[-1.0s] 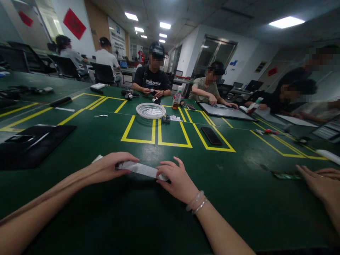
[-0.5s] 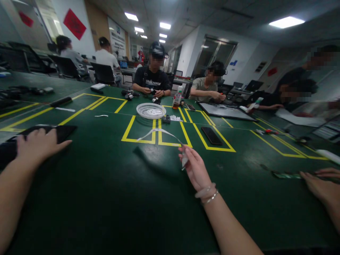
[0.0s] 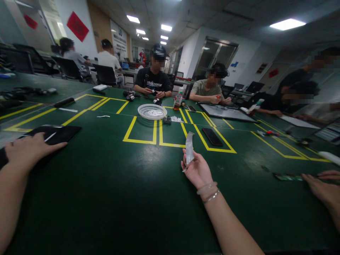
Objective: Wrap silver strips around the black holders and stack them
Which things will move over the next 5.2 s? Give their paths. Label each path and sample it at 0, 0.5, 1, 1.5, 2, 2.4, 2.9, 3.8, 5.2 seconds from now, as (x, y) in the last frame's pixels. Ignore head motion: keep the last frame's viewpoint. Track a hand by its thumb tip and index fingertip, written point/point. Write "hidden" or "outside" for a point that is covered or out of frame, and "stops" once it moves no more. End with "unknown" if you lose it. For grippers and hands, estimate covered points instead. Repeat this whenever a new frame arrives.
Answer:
silver strip: (189, 147) (190, 145) (191, 129) (138, 168) (138, 169) (135, 169) (113, 143) (60, 137) (163, 134)
flat black holder: (87, 148) (136, 152) (144, 164) (143, 164) (144, 163) (144, 164) (115, 138) (44, 139) hidden
right hand: (191, 152)/(189, 149) (190, 150)/(191, 145) (182, 154)/(182, 143) (172, 174)/(158, 171) (171, 177)/(158, 171) (172, 172)/(158, 163) (172, 169)/(161, 160) (171, 171)/(163, 164) (183, 152)/(181, 147)

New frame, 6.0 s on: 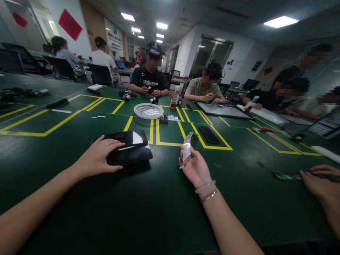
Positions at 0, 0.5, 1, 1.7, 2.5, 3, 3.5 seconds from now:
silver strip: (188, 144) (185, 132) (134, 169) (132, 170) (121, 159) (86, 150) (54, 142)
flat black holder: (123, 149) (139, 164) (138, 164) (137, 163) (129, 151) (86, 146) (41, 141)
left hand: (121, 166)/(124, 145) (134, 183)/(142, 161) (134, 180)/(138, 176) unknown
right hand: (189, 148)/(188, 144) (182, 150)/(183, 140) (167, 175)/(153, 171) (165, 175)/(154, 171) (167, 169)/(158, 160) (168, 166)/(162, 158) (171, 163)/(166, 156)

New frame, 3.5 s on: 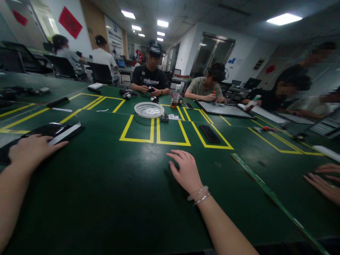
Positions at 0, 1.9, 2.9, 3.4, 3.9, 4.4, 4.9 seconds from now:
silver strip: (55, 140) (193, 148) (192, 128) (132, 168) (129, 168) (123, 165) (75, 137)
flat black holder: (42, 140) hidden (138, 159) (135, 159) (137, 159) (129, 154) (68, 134)
right hand: (172, 162)/(167, 155) (194, 149)/(190, 148) (181, 150)/(181, 142) (170, 171)/(156, 167) (170, 169)/(157, 159) (169, 165)/(160, 155) (169, 164)/(162, 154)

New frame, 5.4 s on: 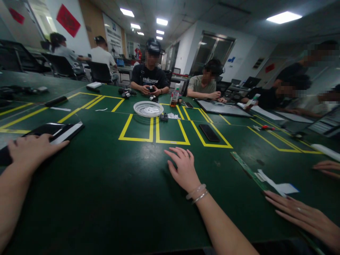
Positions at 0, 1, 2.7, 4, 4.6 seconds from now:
silver strip: (59, 139) (131, 164) (191, 141) (186, 128) (124, 167)
flat black holder: (41, 140) (40, 142) (42, 140) (135, 161) (133, 160)
left hand: (70, 140)/(50, 137) (124, 165)/(130, 156) (69, 138)/(53, 146) (132, 182)/(140, 164) (136, 184)/(141, 174)
right hand: (170, 161)/(164, 152) (159, 176)/(156, 169) (190, 146)/(188, 145) (174, 153)/(172, 144) (166, 171)/(153, 166)

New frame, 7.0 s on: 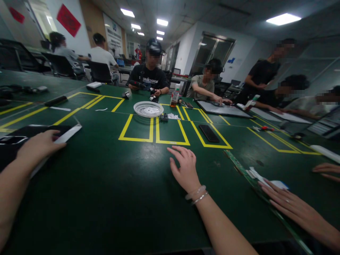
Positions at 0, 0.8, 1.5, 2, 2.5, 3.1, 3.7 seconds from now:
silver strip: (58, 141) (130, 166) (188, 141) (191, 142) (192, 137) (117, 158) (126, 170)
flat black holder: (27, 144) (27, 144) (75, 140) (104, 137) (139, 165) stops
left hand: (67, 140)/(60, 134) (126, 168)/(135, 159) unknown
right hand: (172, 158)/(167, 149) (157, 177)/(153, 166) (188, 145)/(188, 145) (190, 146)/(189, 146) (187, 146)/(188, 139) (165, 170)/(154, 166) (164, 173)/(155, 170)

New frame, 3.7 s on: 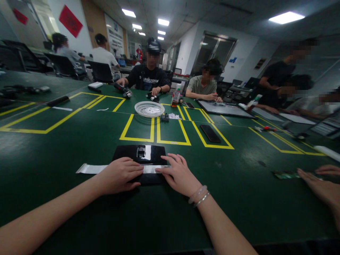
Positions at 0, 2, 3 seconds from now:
silver strip: (127, 169) (44, 136) (132, 168)
flat black holder: (139, 164) (28, 140) (30, 144)
left hand: (138, 182)/(146, 174) (59, 139)/(42, 150) (128, 171)/(140, 163)
right hand: (164, 173)/(156, 170) (180, 154)/(178, 143) (156, 181)/(152, 169)

